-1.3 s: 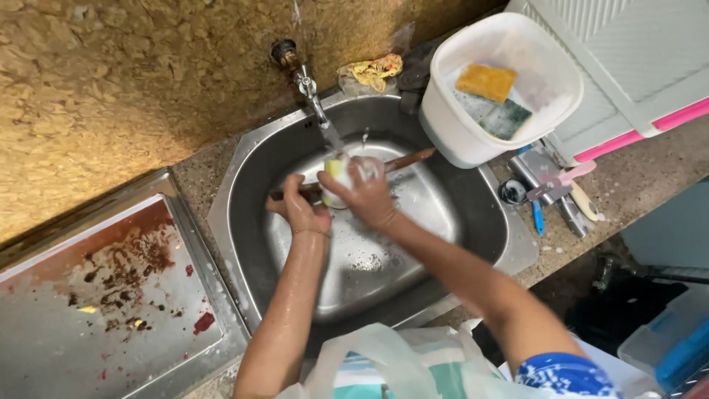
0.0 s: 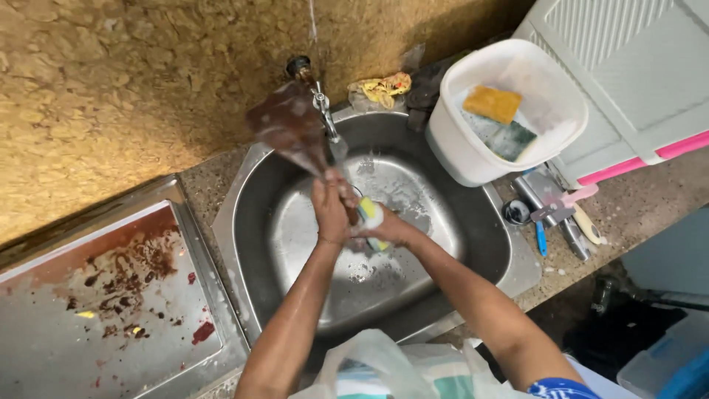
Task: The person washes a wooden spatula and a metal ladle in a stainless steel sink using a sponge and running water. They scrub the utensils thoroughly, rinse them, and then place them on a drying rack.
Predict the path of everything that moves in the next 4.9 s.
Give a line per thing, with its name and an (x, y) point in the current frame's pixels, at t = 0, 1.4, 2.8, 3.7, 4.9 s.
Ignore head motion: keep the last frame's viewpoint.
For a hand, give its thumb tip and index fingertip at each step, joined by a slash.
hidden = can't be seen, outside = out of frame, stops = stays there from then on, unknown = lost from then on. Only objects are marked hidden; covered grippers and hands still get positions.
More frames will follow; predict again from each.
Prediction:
wooden spatula: (316, 161) (345, 209) (310, 190) (336, 202) (357, 160)
yellow-green sponge: (371, 222) (403, 156) (361, 202) (521, 105) (521, 105)
left hand: (326, 167)/(338, 178) (334, 222)/(344, 214) (333, 191)/(330, 186) (344, 204)/(343, 204) (370, 147)/(362, 137)
right hand: (351, 239)/(353, 214) (397, 153)/(412, 137) (353, 213)/(364, 175) (333, 143)/(326, 140) (343, 136)/(351, 131)

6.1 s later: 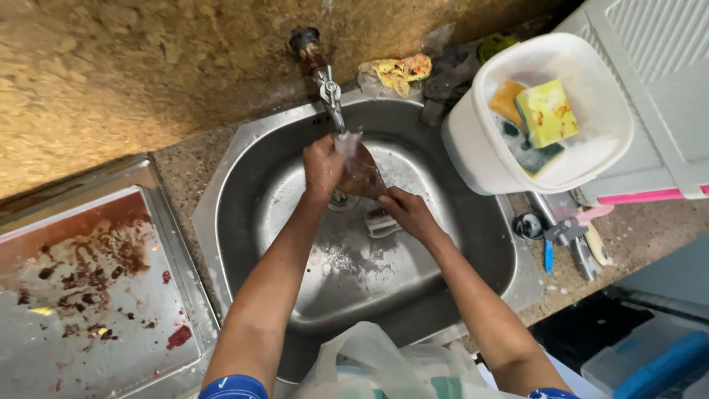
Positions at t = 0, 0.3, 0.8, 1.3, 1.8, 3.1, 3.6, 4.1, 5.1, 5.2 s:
wooden spatula: (371, 186) (373, 186) (289, 141) (297, 144) (323, 160) outside outside outside hidden hidden
left hand: (356, 138)/(351, 144) (346, 155)/(347, 155) (285, 124)/(299, 119) (294, 133)/(299, 129) (327, 147)/(328, 142) unknown
right hand: (380, 199)/(384, 203) (379, 194)/(387, 202) (330, 173)/(336, 173) (333, 167)/(339, 160) (368, 193)/(375, 179) outside outside outside (550, 233)/(573, 186) (553, 231)/(578, 190)

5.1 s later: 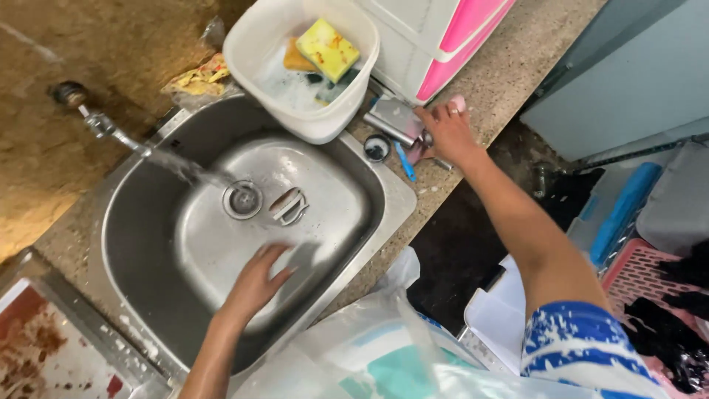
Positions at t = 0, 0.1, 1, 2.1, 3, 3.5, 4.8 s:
small black cup: (377, 147) (377, 147) (221, 197) (181, 224) (211, 159) (201, 205) (217, 219)
metal dough scraper: (394, 120) (394, 120) (388, 142) (187, 179) (263, 195) (187, 175) (174, 188)
pink-handled spatula: (441, 124) (441, 124) (455, 130) (217, 190) (287, 204) (214, 204) (169, 171)
left hand: (291, 271)/(293, 243) (334, 231)/(335, 201) (209, 191)/(219, 182) (159, 220)/(180, 214) (200, 146)/(207, 138) (197, 179)/(202, 178) (220, 205)/(212, 199)
right hand: (424, 159)/(417, 109) (427, 155)/(424, 110) (419, 159)/(413, 138) (163, 184)/(191, 156) (253, 190)/(260, 179) (183, 185)/(180, 161) (170, 169)/(169, 173)

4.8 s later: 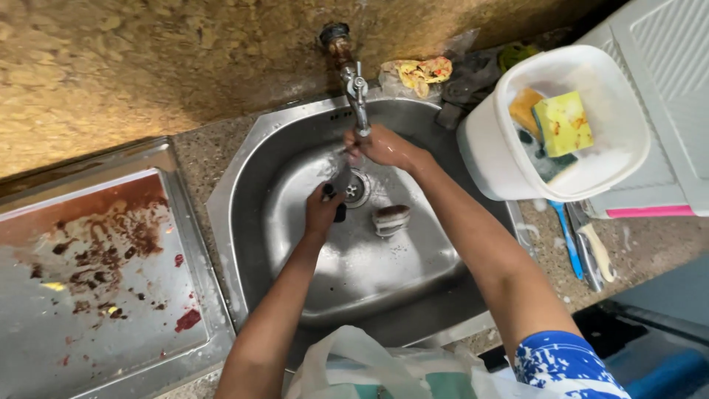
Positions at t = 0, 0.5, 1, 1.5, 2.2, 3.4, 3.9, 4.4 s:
small black cup: (335, 204) (362, 159) (346, 173) (343, 197) (343, 189) (410, 224) (521, 298) outside
metal dough scraper: (343, 168) (418, 178) (362, 157) (344, 123) (350, 168) (433, 220) outside outside
pink-handled spatula: (354, 153) (412, 183) (382, 200) (366, 177) hidden (519, 236) outside outside
left hand: (344, 192)/(336, 180) (381, 152)/(371, 142) (354, 153)/(348, 157) (334, 181)/(347, 183) (330, 173)/(346, 174) (426, 194)/(413, 197) unknown
right hand: (352, 150)/(346, 151) (417, 171)/(412, 149) (364, 134)/(365, 135) (337, 126)/(336, 135) (348, 151)/(337, 151) (454, 222)/(453, 218) outside outside

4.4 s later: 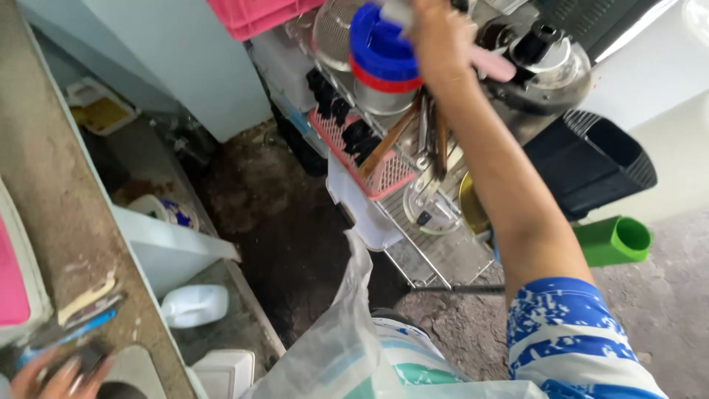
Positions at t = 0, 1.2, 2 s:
small black cup: (75, 366) (399, 10) (385, 43)
metal dough scraper: (399, 11) (417, 32) (417, 32)
pink-handled spatula: (482, 60) (462, 188) (435, 127)
left hand: (111, 358)/(100, 366) (401, 27)/(378, 10) (437, 179)/(429, 156)
right hand: (409, 35)/(422, 14) (449, 145)/(436, 138) (445, 83)/(420, 80)

